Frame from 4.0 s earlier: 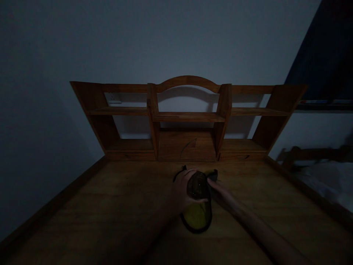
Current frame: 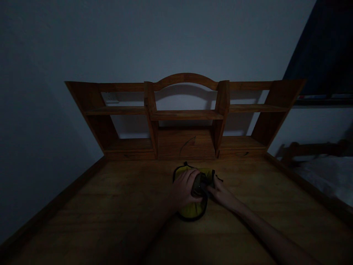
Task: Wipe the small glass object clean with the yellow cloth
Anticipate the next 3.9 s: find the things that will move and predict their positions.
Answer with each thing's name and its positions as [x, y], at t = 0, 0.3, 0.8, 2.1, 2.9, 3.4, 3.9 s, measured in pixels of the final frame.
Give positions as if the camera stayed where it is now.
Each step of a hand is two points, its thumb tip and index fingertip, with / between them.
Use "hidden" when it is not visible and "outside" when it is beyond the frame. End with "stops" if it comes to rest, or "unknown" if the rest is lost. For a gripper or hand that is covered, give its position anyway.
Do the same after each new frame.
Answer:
small glass object: [199, 185] [198, 185] [199, 185] [200, 189] [204, 186] stops
left hand: [202, 198]/[201, 172] [203, 199]/[202, 172] [203, 199]/[201, 173] [207, 205]/[204, 175] [207, 200]/[206, 177] [209, 205]/[211, 181] [207, 199]/[206, 172]
right hand: [206, 186]/[203, 174] [204, 185]/[204, 171] [204, 185]/[202, 174] [209, 188]/[205, 184] unknown

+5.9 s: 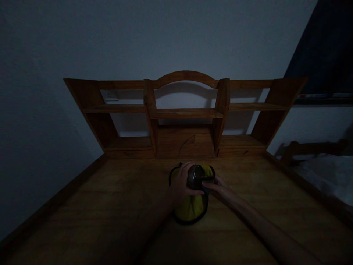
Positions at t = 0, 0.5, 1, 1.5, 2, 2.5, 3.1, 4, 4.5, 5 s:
small glass object: [195, 178] [200, 186] [199, 187] [202, 187] [201, 184] [199, 184] [199, 185] [202, 182] stops
yellow cloth with dark trim: [191, 201] [192, 204] [191, 207] [192, 208] [192, 208] [191, 209] [190, 207] [191, 210] stops
left hand: [203, 196]/[195, 165] [205, 201]/[203, 172] [206, 208]/[202, 171] [208, 204]/[205, 172] [208, 205]/[201, 167] [208, 204]/[200, 169] [207, 203]/[201, 170] [210, 202]/[201, 167] [210, 204]/[202, 168] [210, 206]/[202, 168]
right hand: [204, 183]/[201, 172] [202, 185]/[200, 173] [207, 181]/[204, 183] [203, 184]/[201, 178] [207, 181]/[203, 177] [204, 181]/[201, 177] [202, 186]/[200, 173] [203, 179]/[199, 181] [202, 186]/[200, 173] [203, 183]/[201, 170]

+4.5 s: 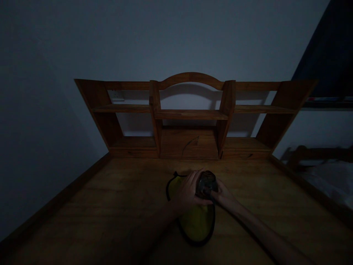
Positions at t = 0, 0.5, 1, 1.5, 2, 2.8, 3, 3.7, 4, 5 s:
right hand: [206, 188]/[203, 175] [207, 186]/[205, 172] [209, 184]/[205, 178] [209, 182]/[203, 180] [209, 184]/[204, 177] [209, 185]/[207, 172] [209, 185]/[208, 173] [211, 185]/[209, 175] [209, 185]/[206, 176] [208, 183]/[207, 184]

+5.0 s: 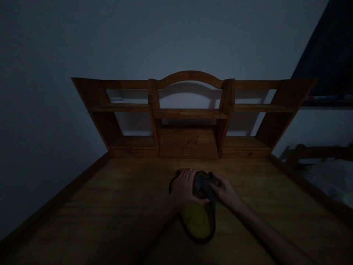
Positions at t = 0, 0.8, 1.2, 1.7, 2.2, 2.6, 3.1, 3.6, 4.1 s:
right hand: [207, 182]/[207, 183] [205, 186]/[200, 177] [205, 184]/[203, 179] [205, 186]/[202, 174] [209, 182]/[204, 175] [209, 181]/[205, 177] [206, 185]/[203, 175] [209, 180]/[205, 180] [206, 185]/[203, 175]

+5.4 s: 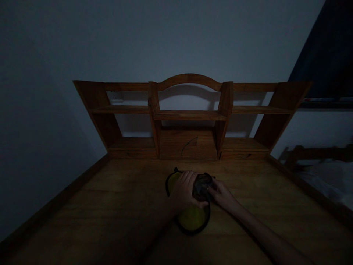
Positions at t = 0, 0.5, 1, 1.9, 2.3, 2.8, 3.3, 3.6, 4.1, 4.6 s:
yellow cloth with dark trim: [191, 209] [197, 211] [198, 212] [196, 211] [197, 210] [200, 211] [201, 211] [200, 212] [201, 210] [200, 208]
left hand: [209, 208]/[201, 175] [209, 207]/[200, 174] [208, 209]/[199, 175] [208, 208]/[199, 174] [209, 207]/[200, 176] [209, 209]/[201, 177] [209, 210]/[201, 177] [210, 212]/[203, 178] [208, 209]/[201, 176] [206, 201]/[199, 174]
right hand: [206, 186]/[201, 179] [208, 184]/[206, 189] [206, 188]/[203, 186] [206, 189]/[201, 176] [208, 186]/[202, 177] [209, 187]/[205, 181] [207, 190]/[201, 177] [209, 188]/[202, 178] [210, 186]/[204, 181] [208, 183]/[202, 178]

